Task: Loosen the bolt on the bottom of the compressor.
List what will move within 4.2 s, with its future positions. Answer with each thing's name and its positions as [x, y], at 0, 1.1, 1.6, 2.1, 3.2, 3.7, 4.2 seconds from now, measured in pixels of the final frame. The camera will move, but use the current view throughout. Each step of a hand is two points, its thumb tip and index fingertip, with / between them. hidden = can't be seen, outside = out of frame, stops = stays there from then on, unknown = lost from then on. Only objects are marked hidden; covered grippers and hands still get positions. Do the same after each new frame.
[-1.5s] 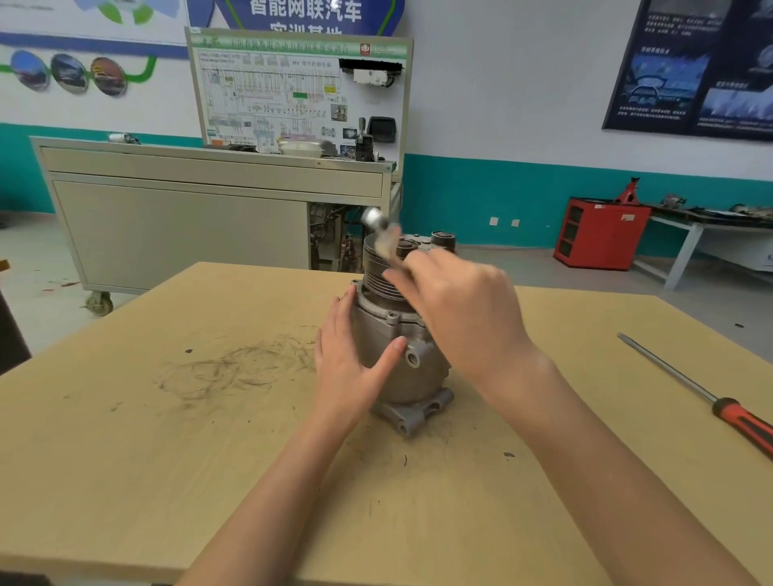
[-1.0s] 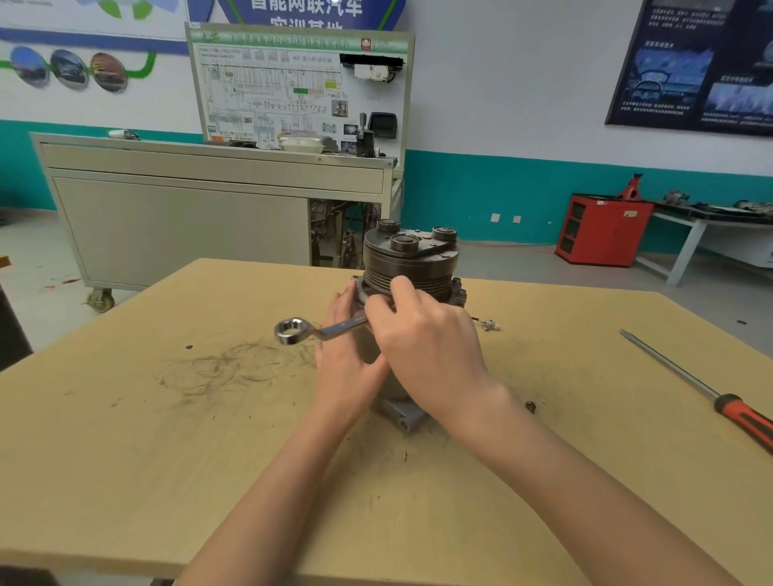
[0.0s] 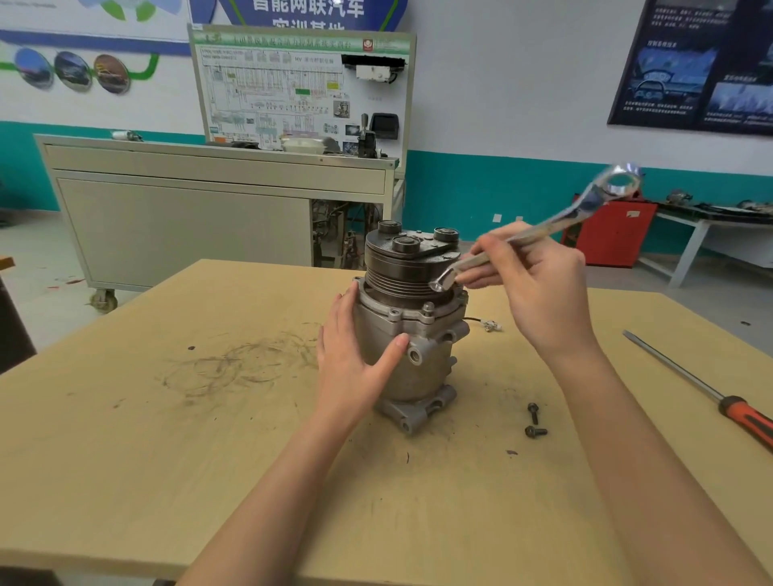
silver double-ended ring wrench: [531, 234] [509, 287] [541, 230] [362, 318] [492, 264] [561, 282] [541, 358]
short dark hex bolt: [428, 309] [428, 307] [428, 310] [428, 310] [428, 310] [494, 290] hidden
left hand: [407, 330]/[355, 277] [406, 331]/[355, 277] [407, 330]/[356, 277] [403, 332]/[358, 281] [405, 330]/[354, 279] [404, 331]/[354, 277] [439, 342]/[354, 269]
right hand: [482, 233]/[468, 249] [483, 280]/[469, 285] [500, 222]/[482, 250] [390, 302]/[394, 306] [458, 277]/[455, 286] [497, 279]/[494, 282] [541, 377]/[549, 388]

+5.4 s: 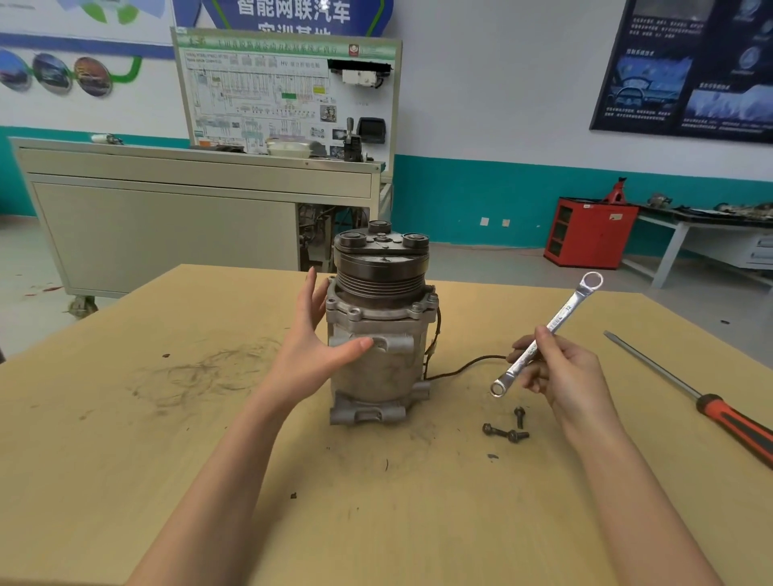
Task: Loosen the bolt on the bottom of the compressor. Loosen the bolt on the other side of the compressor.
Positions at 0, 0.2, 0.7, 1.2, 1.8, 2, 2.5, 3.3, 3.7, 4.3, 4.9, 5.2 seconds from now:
silver double-ended ring wrench: [547, 333] [542, 330] [467, 347] [393, 346] [445, 331] [489, 292] [440, 322] [448, 330] [516, 271] [399, 335] [507, 270] [436, 315]
left hand: [376, 339]/[317, 264] [363, 338]/[315, 266] [362, 335]/[307, 271] [362, 334]/[306, 278] [360, 333]/[311, 281] stops
right hand: [536, 326]/[513, 348] [528, 327]/[504, 345] [435, 327]/[426, 301] [395, 326]/[396, 308] [417, 309]/[407, 302] [472, 288]/[453, 288] [410, 305]/[417, 292] [414, 304]/[408, 299] [496, 260]/[470, 266] [392, 312]/[401, 303] [480, 259]/[457, 269] [401, 295]/[407, 291]

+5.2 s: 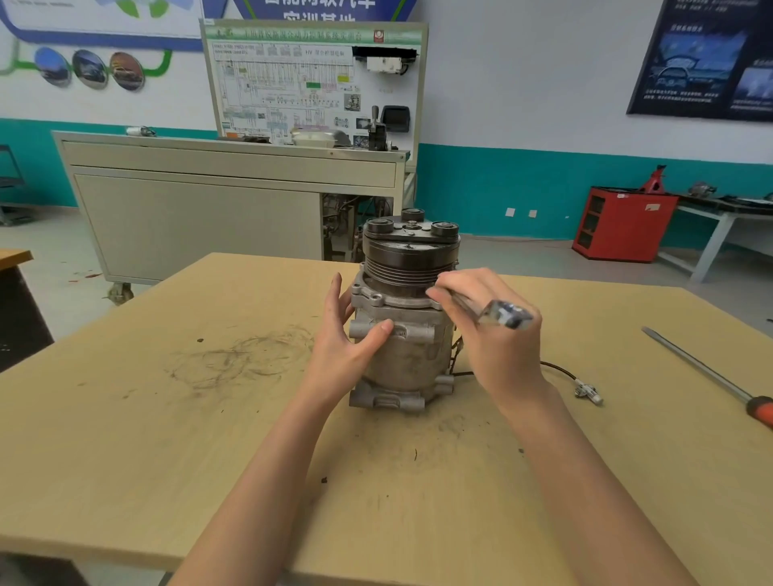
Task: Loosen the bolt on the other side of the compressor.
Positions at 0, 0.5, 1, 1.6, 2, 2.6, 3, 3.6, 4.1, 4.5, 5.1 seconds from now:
silver double-ended ring wrench: [471, 306] [535, 292] [558, 244] [481, 309] [469, 325] [519, 270] [486, 290] [535, 304] [571, 270] [477, 317] [552, 264]
right hand: [436, 284]/[441, 280] [481, 272]/[463, 280] [535, 232]/[510, 239] [443, 296]/[449, 283] [437, 309]/[446, 292] [517, 256]/[498, 263] [454, 273]/[452, 276] [490, 276]/[466, 287] [532, 248]/[501, 253] [450, 297]/[445, 288] [529, 249]/[499, 260]

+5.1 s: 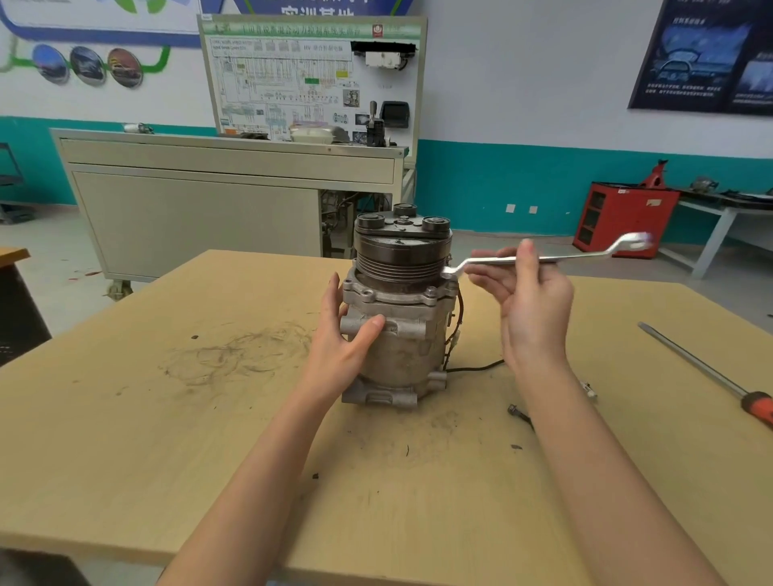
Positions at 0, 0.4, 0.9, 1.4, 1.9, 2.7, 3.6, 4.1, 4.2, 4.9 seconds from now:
silver double-ended ring wrench: [543, 259] [482, 307] [481, 320] [545, 260] [487, 321] [473, 314] [481, 312] [516, 262] [535, 256] [503, 271]
right hand: [521, 244]/[491, 255] [443, 282]/[440, 273] [444, 294]/[443, 283] [525, 246]/[492, 255] [450, 291]/[439, 289] [437, 289]/[438, 281] [440, 285]/[443, 278] [501, 249]/[487, 253] [513, 242]/[481, 254] [506, 256]/[499, 256]

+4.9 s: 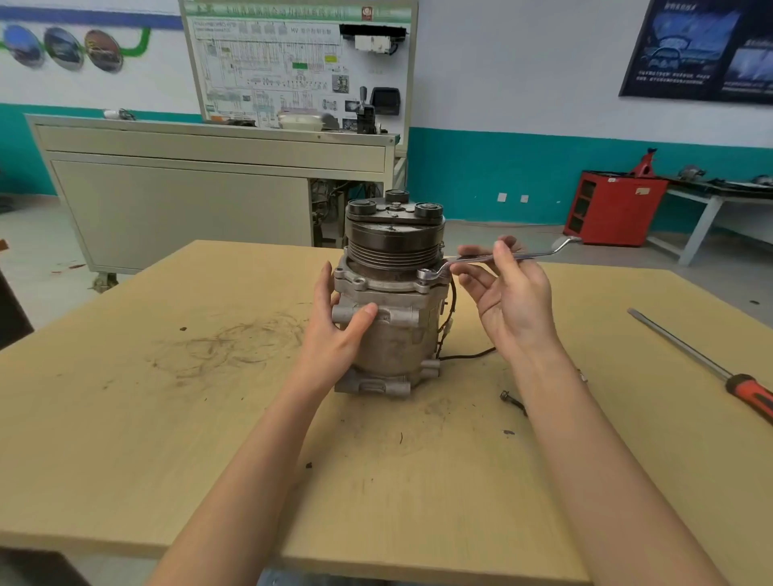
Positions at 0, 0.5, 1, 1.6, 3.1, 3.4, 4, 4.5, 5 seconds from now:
silver double-ended ring wrench: [495, 257] [482, 298] [534, 244] [515, 288] [539, 234] [477, 291] [521, 246] [449, 310] [512, 257]
right hand: [498, 243]/[492, 242] [447, 276]/[437, 271] [532, 228]/[515, 227] [477, 260]/[460, 257] [517, 218]/[490, 231] [438, 275]/[442, 263] [506, 232]/[479, 242] [417, 285]/[430, 273] [497, 246]/[480, 249]

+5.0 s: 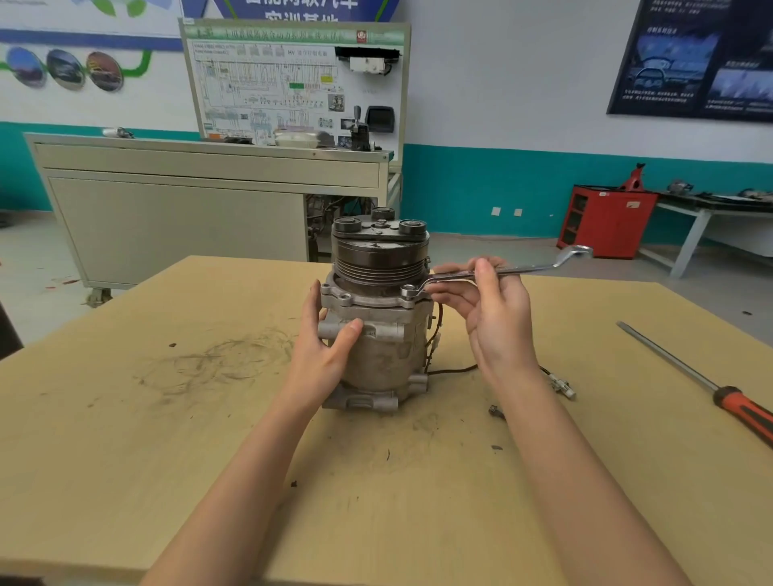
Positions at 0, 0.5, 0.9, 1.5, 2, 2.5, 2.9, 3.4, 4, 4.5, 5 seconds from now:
silver double-ended ring wrench: [495, 272] [482, 285] [495, 273] [451, 313] [466, 320] [518, 261] [456, 312] [501, 271] [465, 300] [491, 258] [510, 250]
right hand: [481, 262]/[463, 264] [450, 267]/[433, 267] [491, 259]/[465, 267] [423, 289]/[422, 280] [434, 290]/[419, 290] [509, 243]/[471, 255] [425, 286]/[422, 278] [490, 255]/[468, 263] [433, 281]/[429, 275] [487, 243]/[462, 257] [478, 233]/[453, 248]

